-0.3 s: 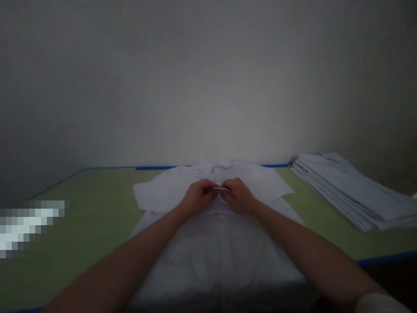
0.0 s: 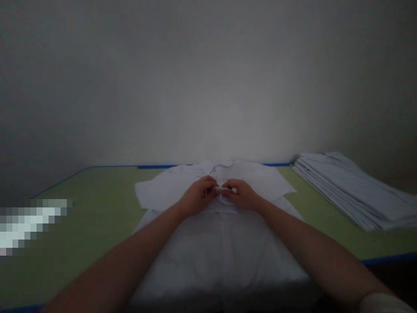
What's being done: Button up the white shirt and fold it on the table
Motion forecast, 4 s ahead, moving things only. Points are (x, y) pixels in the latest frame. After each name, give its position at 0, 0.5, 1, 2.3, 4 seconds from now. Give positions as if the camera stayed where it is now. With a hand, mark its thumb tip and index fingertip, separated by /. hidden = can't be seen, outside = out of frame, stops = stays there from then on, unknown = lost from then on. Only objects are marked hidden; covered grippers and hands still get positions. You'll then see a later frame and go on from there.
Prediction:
left hand: (219, 193)/(220, 192) (221, 194)/(223, 192) (222, 196)/(227, 196) (224, 196)/(224, 188) (200, 175)/(199, 179)
right hand: (224, 194)/(222, 193) (226, 197)/(227, 196) (226, 196)/(228, 196) (227, 195)/(227, 194) (232, 177)/(231, 172)

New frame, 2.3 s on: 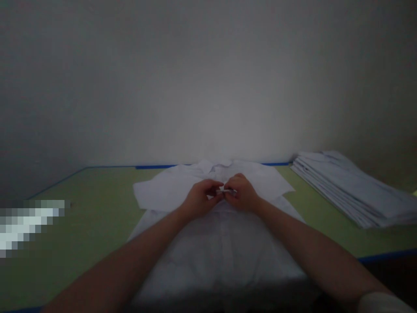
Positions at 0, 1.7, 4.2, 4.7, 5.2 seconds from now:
white button-up shirt: (222, 218) (213, 218) (335, 274) (233, 223) (229, 226)
left hand: (223, 196)/(223, 188) (200, 175)/(198, 179) outside/(314, 292) (140, 231)/(134, 239) (159, 222)/(158, 198)
right hand: (227, 194)/(226, 193) (231, 176)/(230, 171) unknown

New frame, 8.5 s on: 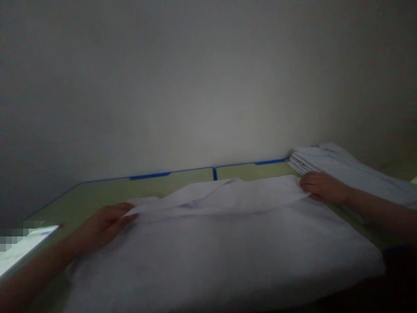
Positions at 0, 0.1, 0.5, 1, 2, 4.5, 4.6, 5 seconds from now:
white button-up shirt: (227, 243) (227, 244) (220, 239) (222, 237) (224, 236) (224, 238) (224, 235) (222, 234)
left hand: (133, 219)/(138, 220) (134, 225)/(140, 224) (147, 209)/(153, 199) (144, 206)/(147, 202) (130, 218)/(153, 204) (149, 195)/(153, 196) (150, 193)/(152, 197) (156, 191)/(154, 196)
right hand: (308, 194)/(304, 193) (311, 193)/(305, 192) (290, 164)/(285, 166) (291, 178)/(288, 177) unknown

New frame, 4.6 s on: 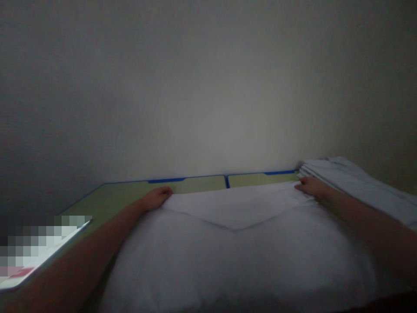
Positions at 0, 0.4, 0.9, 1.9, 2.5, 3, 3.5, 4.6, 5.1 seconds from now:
white button-up shirt: (238, 241) (236, 240) (234, 235) (234, 219) (240, 227) (241, 232) (228, 214) (228, 218) (232, 211)
left hand: (171, 195)/(172, 198) (176, 193)/(173, 198) (206, 199)/(204, 189) (203, 189)/(200, 181) outside/(156, 257) (124, 266)/(138, 262) (165, 213)/(168, 212) (152, 255)/(169, 211) (196, 227)/(202, 221)
right hand: (295, 187)/(297, 187) (293, 182)/(296, 185) (248, 187)/(247, 184) (273, 182)/(277, 175) unknown

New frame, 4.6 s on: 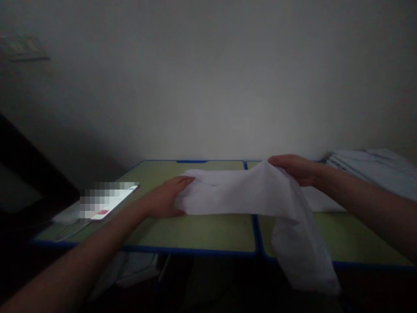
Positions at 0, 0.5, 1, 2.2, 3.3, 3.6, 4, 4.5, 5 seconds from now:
white button-up shirt: (248, 193) (251, 189) (256, 187) (256, 180) (253, 186) (252, 187) (250, 187) (249, 189) (251, 191)
left hand: (185, 213)/(197, 182) (219, 199)/(223, 195) (219, 193)/(224, 193) (267, 188)/(274, 175) (193, 220)/(205, 204) unknown
right hand: (270, 161)/(263, 166) (284, 199)/(277, 196) (335, 204)/(314, 198) (302, 83)/(291, 90) (334, 182)/(325, 178) unknown

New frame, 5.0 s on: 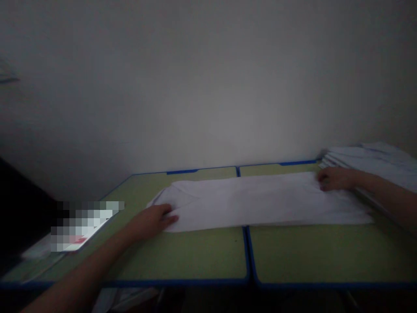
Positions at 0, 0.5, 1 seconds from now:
left hand: (178, 216)/(173, 217) (158, 229)/(154, 230) (215, 185)/(212, 182)
right hand: (317, 186)/(318, 183) (291, 186)/(286, 176) unknown

